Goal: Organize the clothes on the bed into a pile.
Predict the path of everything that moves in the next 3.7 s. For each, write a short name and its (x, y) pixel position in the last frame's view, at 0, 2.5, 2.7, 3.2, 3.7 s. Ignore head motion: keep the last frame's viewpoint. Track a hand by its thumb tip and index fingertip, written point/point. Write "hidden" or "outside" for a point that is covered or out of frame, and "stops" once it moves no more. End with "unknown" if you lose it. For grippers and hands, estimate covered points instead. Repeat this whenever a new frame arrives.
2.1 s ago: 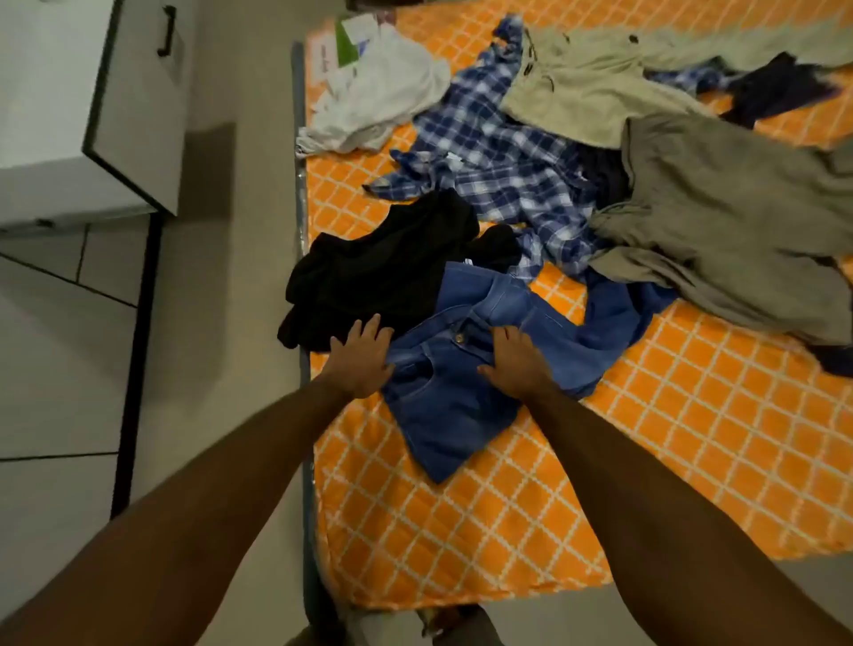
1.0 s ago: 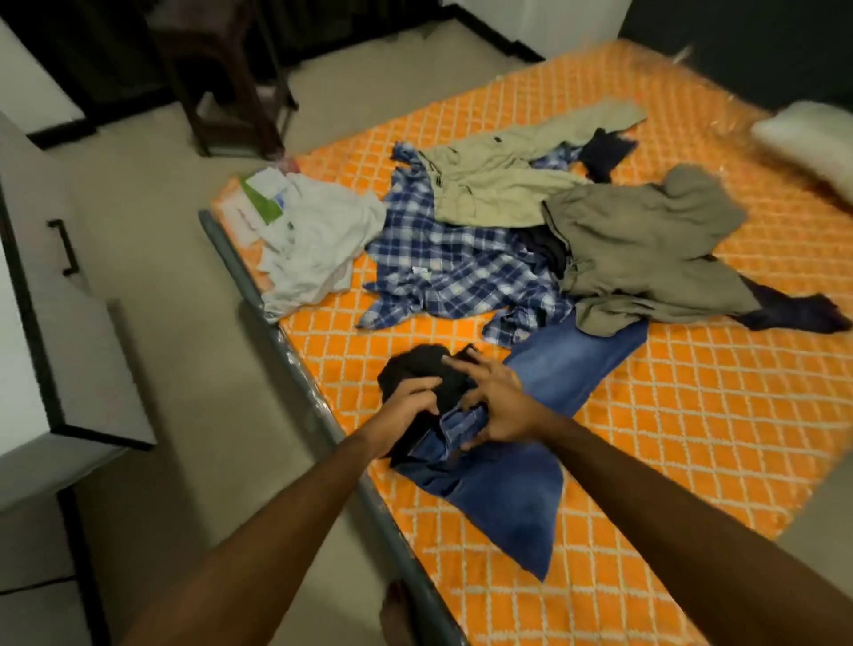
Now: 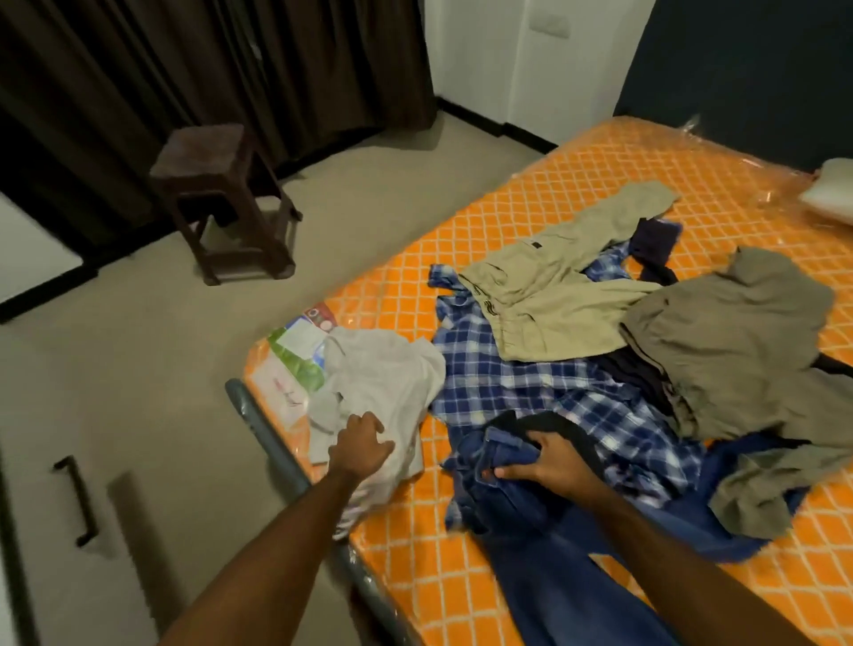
blue jeans: (540, 546) (392, 122) (419, 218) (455, 282) (570, 256)
black garment: (546, 429) (458, 4) (443, 150) (472, 209) (627, 178)
white garment: (377, 400) outside (441, 94) (427, 211) (574, 186)
blue and white plaid shirt: (533, 386) outside (473, 95) (378, 260) (455, 320)
right hand: (494, 474)/(521, 461) outside (444, 156)/(466, 108) (479, 188)/(504, 184) (607, 226)/(629, 225)

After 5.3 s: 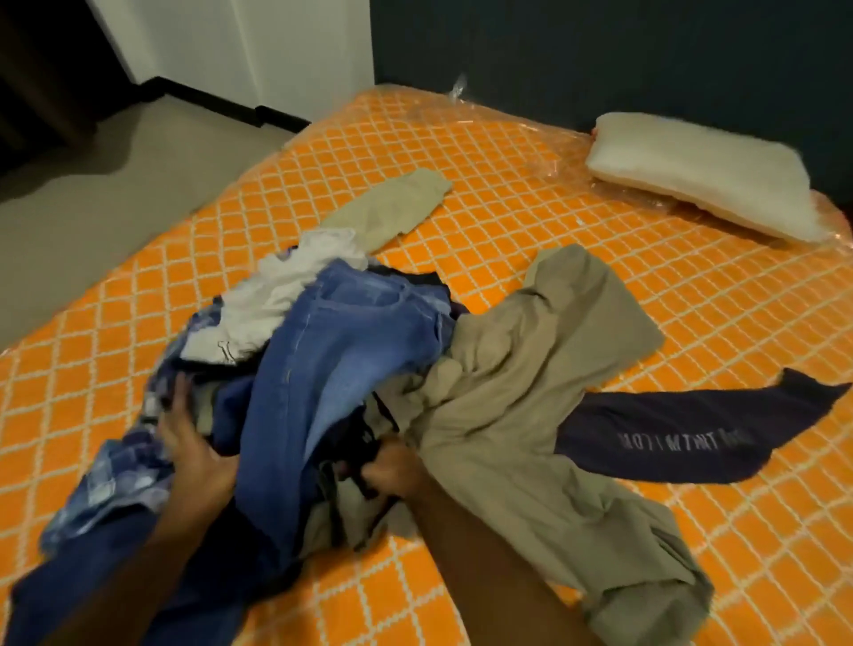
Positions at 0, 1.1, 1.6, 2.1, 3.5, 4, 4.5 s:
blue jeans: (313, 380) (287, 400) (285, 462) (283, 472) outside stops
blue and white plaid shirt: (127, 459) (175, 424) (175, 424) (168, 430) (112, 601) (64, 629) outside
light beige trousers: (386, 210) (386, 210) (386, 210) (386, 210) (286, 358) (305, 339) (341, 330)
olive green trousers: (513, 400) (455, 321) (433, 306) (460, 350) (562, 354) stops
dark navy garment with lettering: (686, 436) (436, 337) (431, 362) (437, 335) hidden hidden hidden
left hand: (265, 446)/(194, 384) (304, 438)/(252, 400) (299, 420)/(280, 398) (267, 425)/(229, 415) outside (90, 616)/(94, 579) (233, 603)/(210, 618)
right hand: (352, 468)/(367, 447) (304, 382)/(319, 313) (299, 407)/(324, 345) (342, 354)/(340, 329) (309, 435)/(291, 405) (342, 373)/(319, 334) (317, 416)/(303, 388)

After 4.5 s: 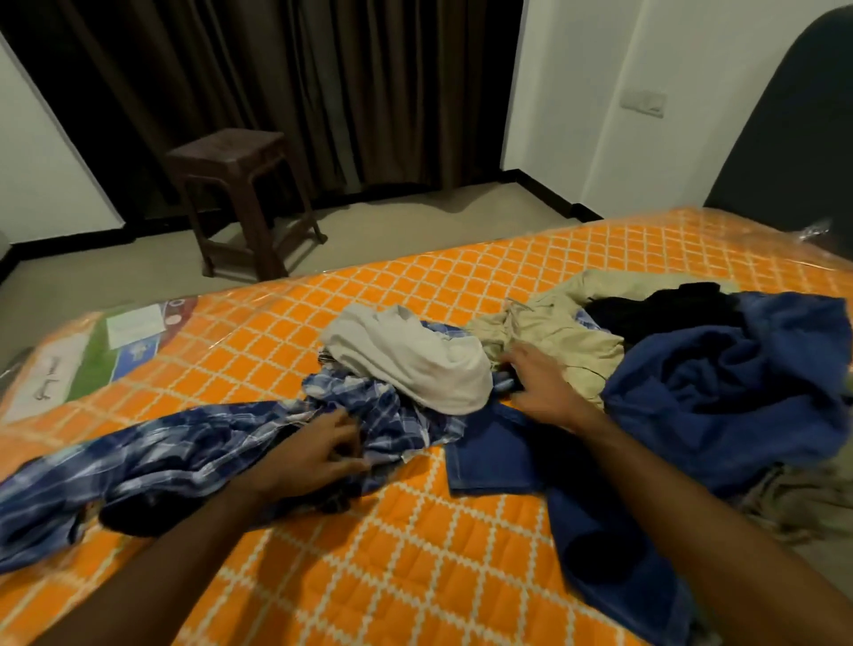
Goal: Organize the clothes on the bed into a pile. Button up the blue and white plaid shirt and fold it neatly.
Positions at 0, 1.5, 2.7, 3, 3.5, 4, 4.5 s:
blue and white plaid shirt: (287, 440) (243, 364) (105, 524) (58, 557) (110, 537) (99, 537) (52, 463)
left hand: (368, 460)/(351, 458) outside outside outside outside unknown
right hand: (496, 394)/(499, 370) (150, 183)/(143, 192) outside outside outside (132, 216)/(5, 148) unknown

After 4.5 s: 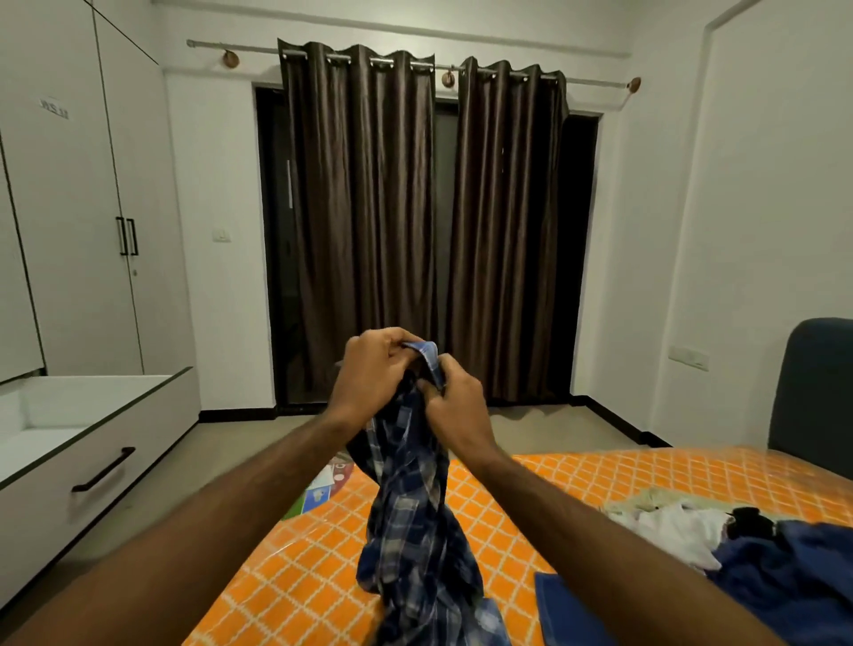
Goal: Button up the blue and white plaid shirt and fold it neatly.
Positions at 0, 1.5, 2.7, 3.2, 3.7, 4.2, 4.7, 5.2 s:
blue and white plaid shirt: (411, 499) (441, 468) (410, 371) (409, 375) (420, 375) (417, 426) (381, 556) (387, 565)
left hand: (410, 343)/(423, 338) (343, 329)/(378, 328) (392, 194)/(388, 192) (379, 246)/(385, 193) (290, 273)/(311, 277) (272, 268)/(315, 244) (291, 446)/(312, 447) (345, 491)/(342, 472)
right hand: (422, 383)/(421, 375) (512, 312)/(499, 321) (437, 209)/(434, 186) (429, 227)/(438, 220) (491, 201)/(482, 206) (523, 172)/(517, 180) (443, 407)/(440, 401) (427, 440)/(426, 427)

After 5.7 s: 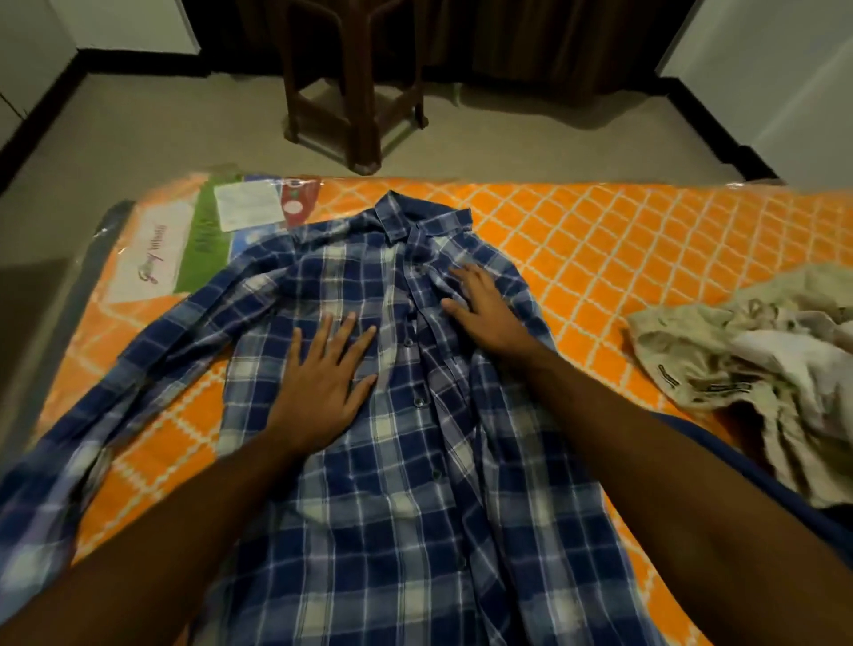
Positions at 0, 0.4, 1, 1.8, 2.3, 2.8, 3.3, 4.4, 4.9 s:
blue and white plaid shirt: (400, 426) (405, 476) (432, 490) (426, 525) (489, 635) (473, 611) (453, 565) (468, 600) (460, 615)
left hand: (373, 374)/(367, 328) (429, 430)/(442, 382) (484, 471)/(490, 412) (516, 583)/(510, 537) outside outside outside/(486, 631) outside outside
right hand: (440, 300)/(452, 271) (527, 507)/(578, 462) (703, 405)/(709, 414) (588, 634)/(607, 575) outside outside outside outside outside

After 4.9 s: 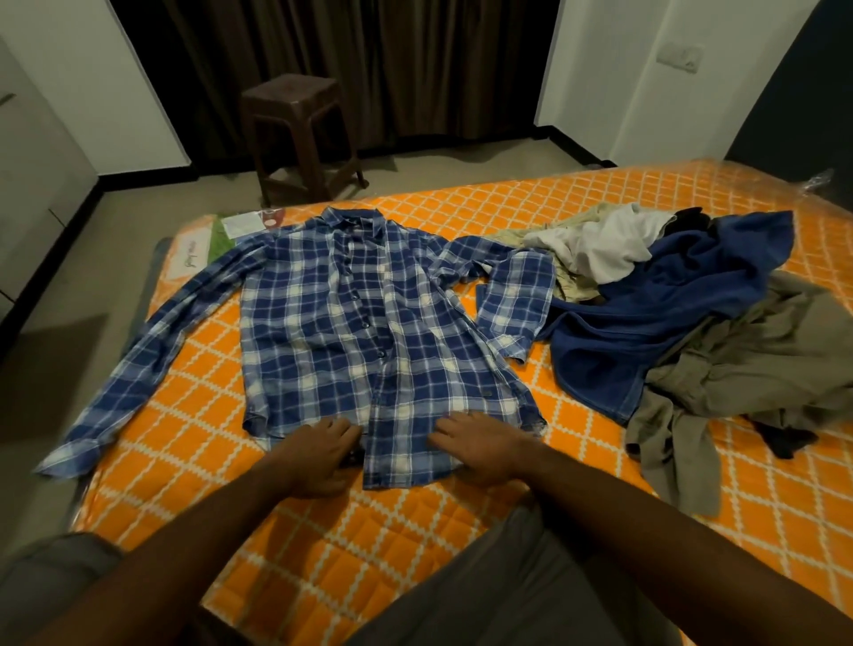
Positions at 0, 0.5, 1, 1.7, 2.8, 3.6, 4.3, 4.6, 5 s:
blue and white plaid shirt: (367, 346) (364, 355) stops
left hand: (360, 470)/(360, 432) (330, 505)/(320, 505) (356, 467)/(351, 445) (356, 484)/(357, 474) (359, 422)/(368, 409) (379, 407)/(373, 404) stops
right hand: (458, 466)/(431, 439) (431, 494)/(415, 465) (357, 468)/(378, 438) (459, 385)/(446, 398) (391, 426)/(396, 428) (400, 402)/(403, 392) (385, 399)/(386, 388) (380, 403)/(383, 389) (386, 396)/(384, 388)

